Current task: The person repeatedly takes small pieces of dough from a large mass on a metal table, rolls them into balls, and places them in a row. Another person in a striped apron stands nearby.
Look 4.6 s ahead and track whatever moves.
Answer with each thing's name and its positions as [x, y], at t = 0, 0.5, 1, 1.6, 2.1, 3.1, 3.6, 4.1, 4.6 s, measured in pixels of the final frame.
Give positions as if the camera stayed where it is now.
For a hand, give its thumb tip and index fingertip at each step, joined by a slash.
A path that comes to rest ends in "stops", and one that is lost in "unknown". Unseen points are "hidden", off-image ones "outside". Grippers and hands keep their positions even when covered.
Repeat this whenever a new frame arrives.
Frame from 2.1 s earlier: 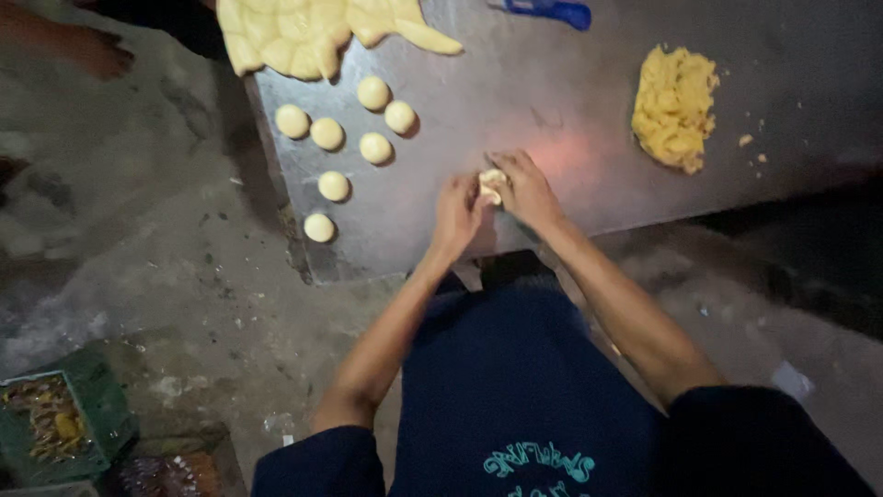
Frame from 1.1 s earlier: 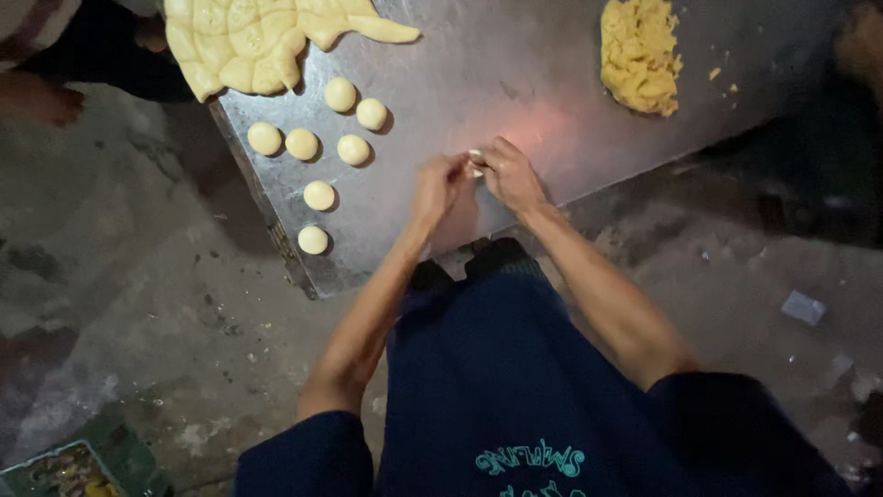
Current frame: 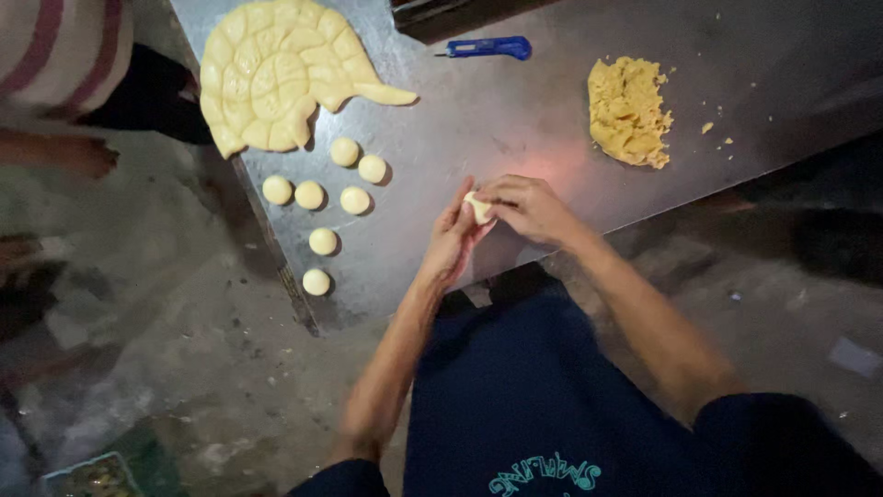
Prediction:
pale dough ball: [479, 207] [501, 188] [504, 194] [509, 176] [513, 161] [378, 245] [345, 257] [363, 262] [363, 262]
left hand: [471, 201]/[476, 176] [511, 209]/[507, 177] [382, 278]/[369, 258] [361, 282]/[364, 267] [356, 280]/[361, 267] [347, 283]/[332, 270] [315, 356]/[313, 346] [314, 324]/[312, 311] [256, 144]/[241, 152]
right hand: [492, 209]/[483, 198] [536, 172]/[541, 143] [490, 203]/[477, 181] [490, 202]/[484, 189] [494, 167]/[499, 156] [374, 260]/[368, 227] [368, 283]/[339, 257] [384, 118]/[382, 111] [422, 123]/[420, 109]

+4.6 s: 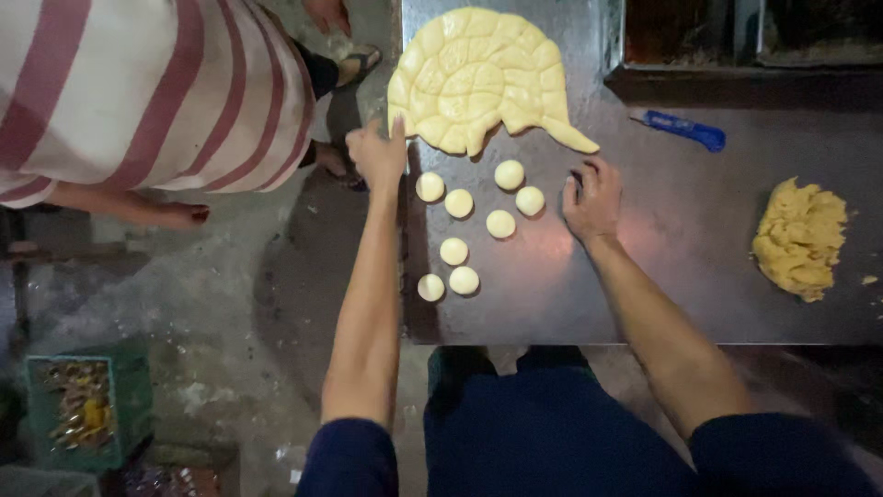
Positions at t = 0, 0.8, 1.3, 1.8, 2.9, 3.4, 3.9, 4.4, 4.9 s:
pale dough ball: hidden [394, 130] [378, 277] [520, 298] [539, 296] [533, 277] [541, 240] [589, 249] [573, 278]
pinch of yellow filling: hidden hidden hidden hidden [805, 260] [776, 247] [548, 245] hidden hidden
left hand: [400, 121]/[378, 120] [395, 141]/[401, 131] [398, 297]/[384, 246] [513, 282]/[524, 279] [543, 288]/[542, 272] [529, 241]/[537, 254] [527, 236]/[545, 219] [567, 265]/[575, 236] [566, 280]/[564, 261]
right hand: [570, 178]/[576, 165] [443, 140]/[406, 113] [476, 167]/[469, 148] [831, 298]/[840, 292] [801, 267]/[818, 255] [781, 254]/[779, 241] [554, 266]/[549, 248] [589, 254]/[596, 247] [581, 269]/[590, 246]

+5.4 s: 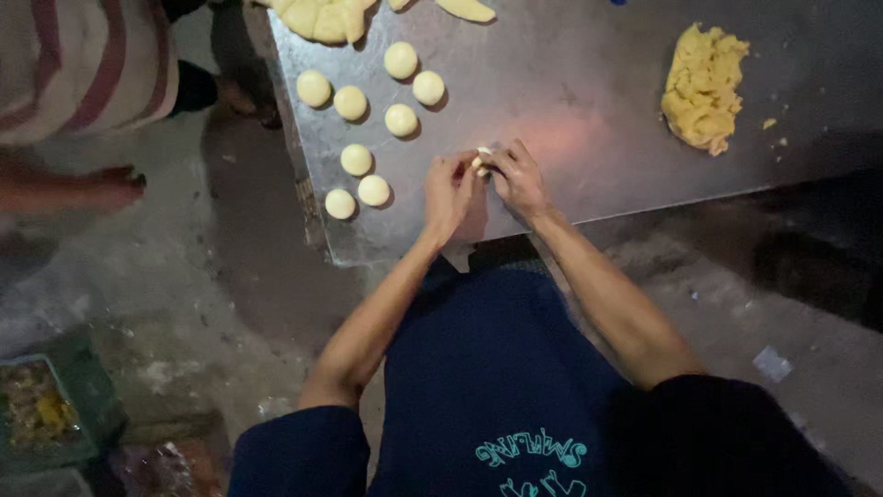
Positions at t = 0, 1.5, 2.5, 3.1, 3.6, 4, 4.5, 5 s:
pale dough ball: [481, 162] [449, 160] [477, 141] [486, 141] [487, 154] [502, 150] [496, 137] [501, 148]
left hand: [472, 174]/[473, 156] [427, 135]/[461, 129] [451, 127]/[465, 106] [475, 144]/[480, 118] [477, 143]/[491, 130] [522, 177]/[530, 147] [330, 232]/[319, 203] [327, 251]/[329, 234]
right hand: [489, 171]/[479, 155] [455, 179]/[448, 162] [484, 136]/[483, 132] [500, 141]/[497, 132] [502, 156]/[495, 144] [559, 142]/[561, 122] [487, 160]/[482, 141] [478, 165]/[483, 157]

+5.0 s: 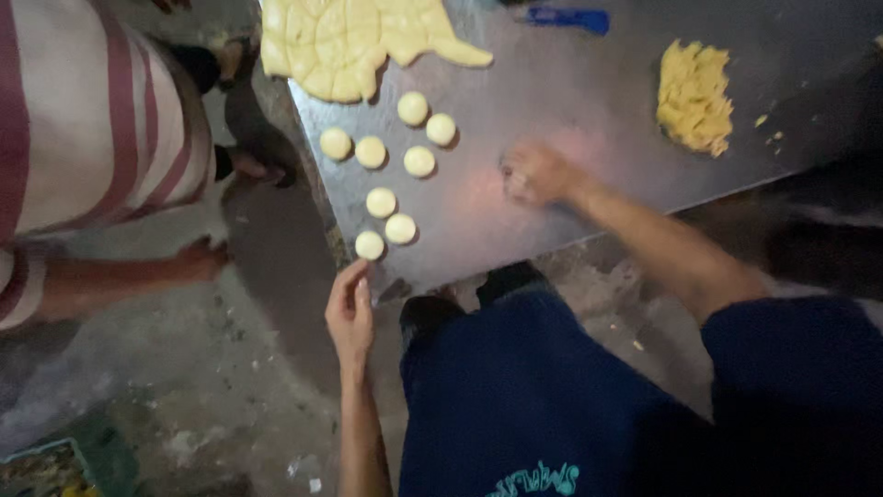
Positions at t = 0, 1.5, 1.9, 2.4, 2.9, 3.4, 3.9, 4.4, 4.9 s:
pale dough ball: [510, 174] [481, 190] [445, 199] [346, 142] [353, 164] [357, 180] stops
pale dough ball: hidden hidden hidden hidden hidden hidden [388, 77] [481, 167] [536, 176]
left hand: [361, 284]/[362, 267] [465, 213]/[462, 192] [429, 215]/[421, 209] [345, 261]/[332, 249] [387, 183]/[352, 152] [323, 200]/[306, 167] [304, 351]/[320, 315] [429, 155]/[462, 147] [523, 170]/[528, 159]
right hand: [494, 190]/[499, 183] [484, 220]/[478, 142] [450, 225]/[427, 172] [352, 176]/[340, 145] [459, 182]/[454, 159] [446, 133]/[445, 117] [377, 61]/[396, 54] [495, 176]/[481, 168] [560, 188]/[551, 164]

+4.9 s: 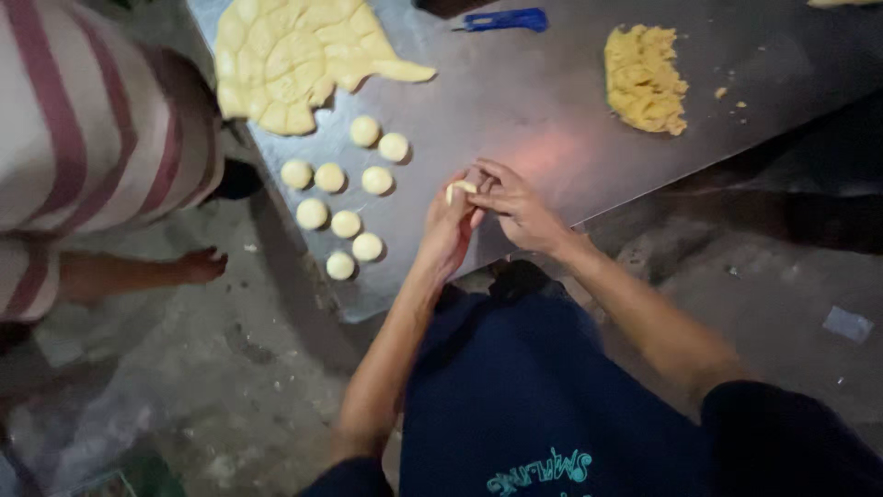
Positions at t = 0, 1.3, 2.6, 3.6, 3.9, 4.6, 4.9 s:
pale dough ball: [461, 191] [441, 257] [444, 140] [484, 194] [480, 178] [483, 175] [486, 173]
pinch of yellow filling: hidden [654, 61] [467, 131] hidden hidden hidden hidden
left hand: [451, 186]/[461, 172] [428, 221]/[431, 254] [428, 142]/[444, 140] [485, 200]/[475, 171] [479, 198]/[466, 169] [474, 188]/[475, 168] [481, 185]/[478, 164]
right hand: [480, 200]/[463, 180] [647, 74]/[654, 59] [478, 134]/[471, 121] [487, 187]/[475, 176] [478, 180]/[477, 167] [485, 182]/[485, 172] [490, 169]/[491, 154]

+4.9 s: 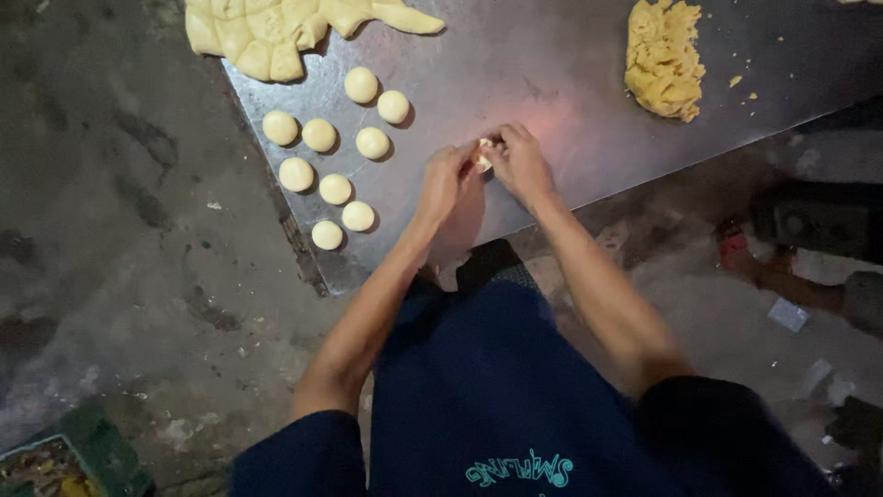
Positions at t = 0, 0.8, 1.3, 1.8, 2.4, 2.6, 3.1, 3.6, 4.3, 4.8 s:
pale dough ball: [484, 155] [469, 155] [485, 149] [527, 130] [531, 124] [529, 136] [493, 168] [483, 153] [503, 152] [505, 155]
left hand: [477, 166]/[476, 143] [473, 159]/[458, 136] [474, 155]/[479, 132] [515, 134]/[510, 113] [532, 134]/[525, 112] [528, 155]/[528, 123] [392, 230]/[374, 194] [328, 262]/[328, 243] [327, 261]/[331, 247] [334, 257]/[339, 243]
right hand: [489, 151]/[492, 134] [480, 164]/[472, 150] [497, 146]/[496, 135] [543, 126]/[539, 114] [548, 124]/[547, 119] [555, 136]/[552, 122] [470, 169]/[454, 135] [487, 154]/[491, 145] [490, 119]/[500, 106] [480, 118]/[469, 95]

